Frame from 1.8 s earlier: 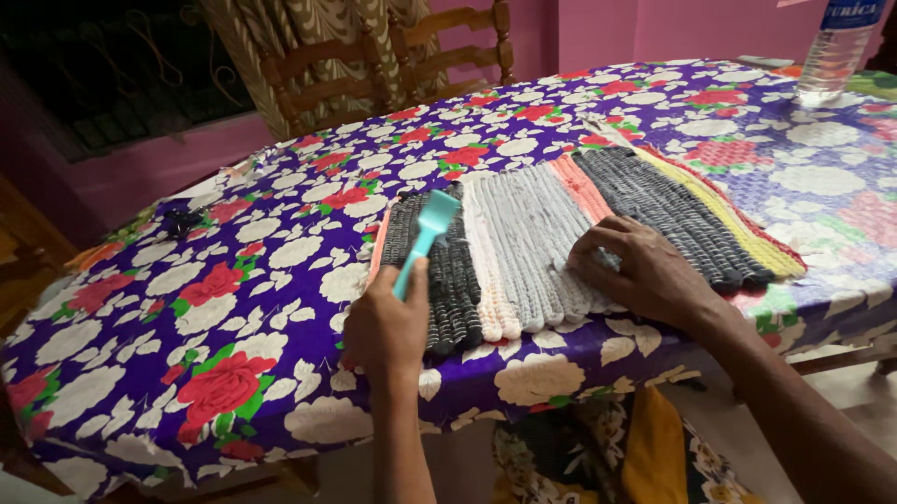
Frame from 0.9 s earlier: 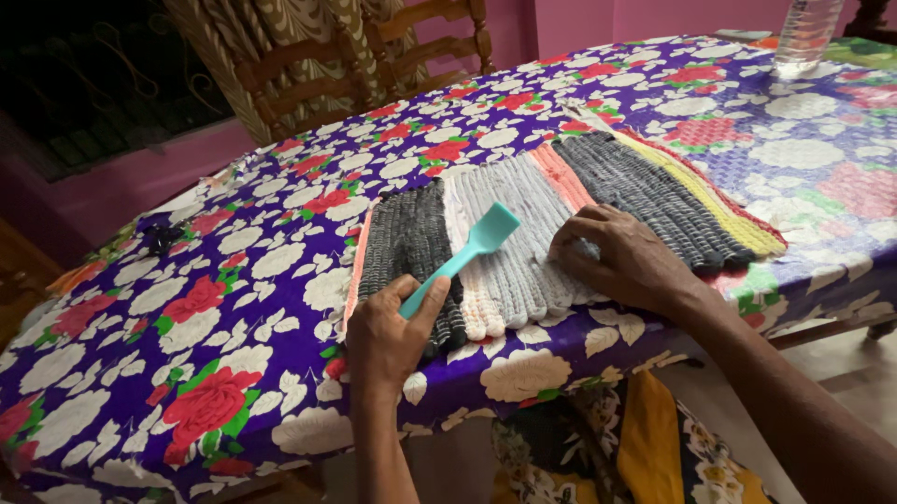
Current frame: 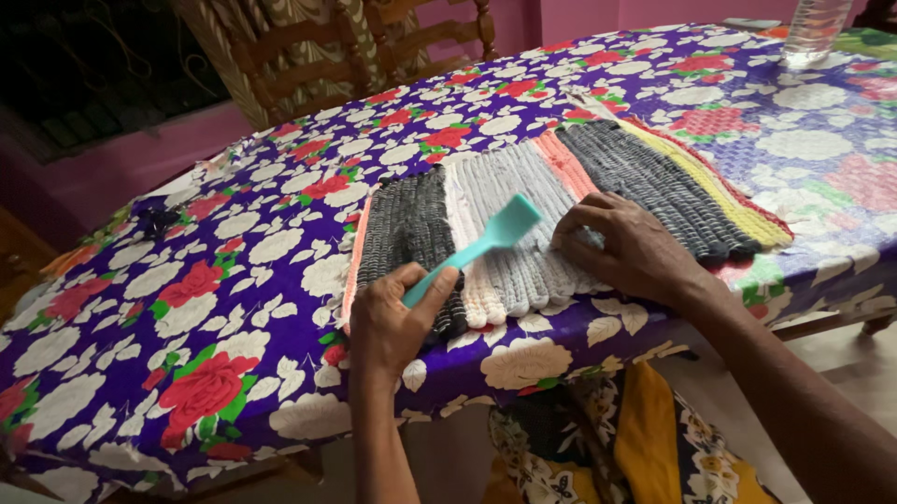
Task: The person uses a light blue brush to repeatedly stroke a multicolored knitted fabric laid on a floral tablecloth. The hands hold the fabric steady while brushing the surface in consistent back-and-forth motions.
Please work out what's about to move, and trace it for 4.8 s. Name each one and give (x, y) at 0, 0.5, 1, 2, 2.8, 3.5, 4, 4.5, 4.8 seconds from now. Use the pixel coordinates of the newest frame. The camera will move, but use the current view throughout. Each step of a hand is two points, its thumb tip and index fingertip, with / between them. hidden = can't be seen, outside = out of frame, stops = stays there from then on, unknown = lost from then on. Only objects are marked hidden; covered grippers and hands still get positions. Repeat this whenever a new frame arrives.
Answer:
light blue scrub brush: (486, 242) (442, 208) (457, 211) (441, 198) (409, 199) (447, 203) (459, 207) (419, 207) (439, 188)
left hand: (446, 269)/(425, 312) (428, 237)/(414, 269) (436, 231)/(419, 262) (426, 220)/(407, 251) (407, 221)/(389, 251) (419, 227)/(405, 267) (429, 229)/(415, 263) (410, 228)/(400, 265) (418, 227)/(425, 241)
right hand: (560, 247)/(561, 238) (547, 239)/(546, 240) (529, 212)/(528, 200) (525, 203)/(525, 201) (519, 219)/(518, 210) (525, 214)/(523, 207) (522, 212)/(518, 206) (519, 215)/(518, 209) (512, 213)/(509, 212)

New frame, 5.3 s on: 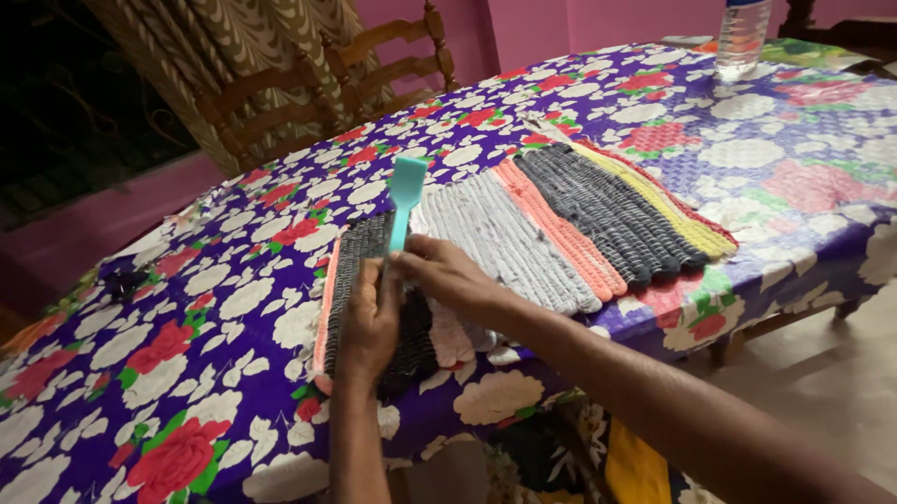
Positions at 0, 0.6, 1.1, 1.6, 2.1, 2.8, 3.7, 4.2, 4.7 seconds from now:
light blue scrub brush: (401, 216) (461, 205) (459, 193) (476, 169) (448, 189) (471, 184) (445, 217) (445, 219) (455, 221)
left hand: (396, 267)/(398, 276) (431, 276)/(411, 268) (415, 265)/(411, 265) (415, 265)/(412, 265) (415, 267)/(412, 267) (416, 267)/(413, 270) (415, 267)/(414, 270) (415, 266)/(413, 270) (401, 261)/(400, 263)
right hand: (394, 254)/(386, 261) (478, 209)/(479, 201) (475, 211)/(477, 198) (490, 186)/(494, 176) (462, 200)/(463, 188) (487, 197)/(479, 187) (472, 212)/(513, 227) (472, 215)/(516, 230) (490, 191)/(508, 214)

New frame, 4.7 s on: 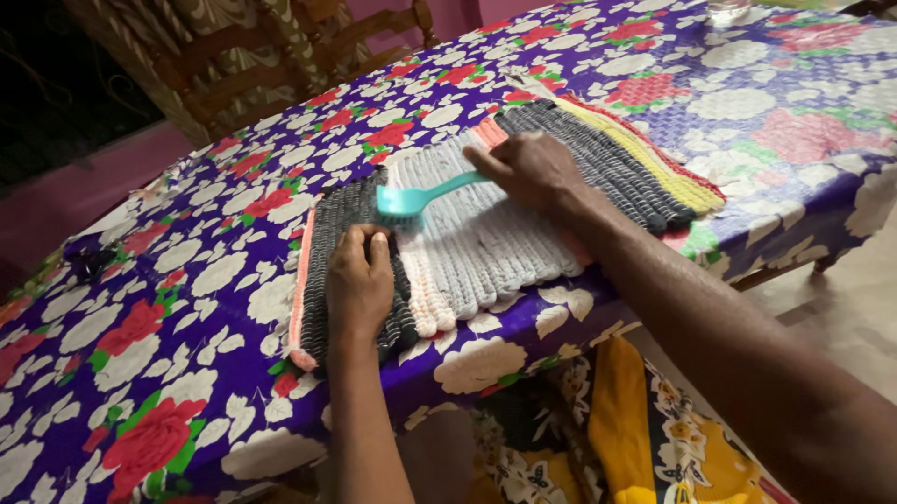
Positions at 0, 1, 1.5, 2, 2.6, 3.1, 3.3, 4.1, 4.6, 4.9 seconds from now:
light blue scrub brush: (436, 190) (449, 186) (468, 182) (487, 129) (516, 135) (465, 216) (485, 169) (490, 139) (443, 186) (454, 189)
left hand: (380, 235)/(380, 237) (369, 236)/(375, 239) (373, 236)/(379, 236) (372, 238)/(379, 238) (372, 236)/(381, 238) (370, 236)/(380, 237) (369, 236)/(379, 237) (377, 227)/(379, 235) (415, 191)/(427, 224) (479, 177)/(466, 208)
right hand: (471, 157)/(492, 181) (499, 146)/(506, 165) (517, 130)/(528, 155) (554, 98)/(555, 120) (578, 95)/(585, 118) (498, 150)/(525, 178) (547, 99)/(553, 121) (559, 90)/(564, 127) (488, 169)/(512, 178) (483, 194)/(509, 197)

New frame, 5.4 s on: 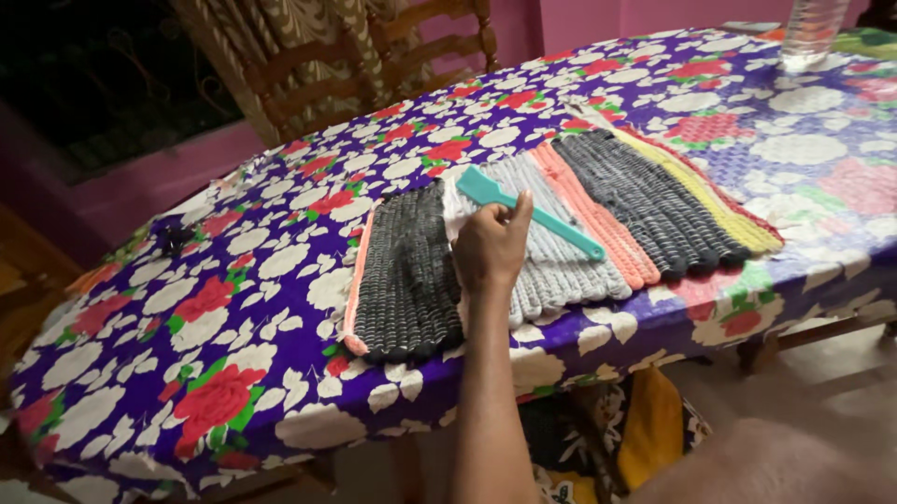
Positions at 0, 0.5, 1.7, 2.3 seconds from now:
light blue scrub brush: (519, 206) (538, 216) (551, 225) (561, 235)
left hand: (529, 195)/(514, 222) (553, 208)/(536, 235) (527, 242)/(502, 234) (528, 267)/(513, 259)
right hand: (394, 335)/(381, 324) (340, 362)/(333, 346) (606, 184)/(615, 199) (626, 171)/(624, 189)

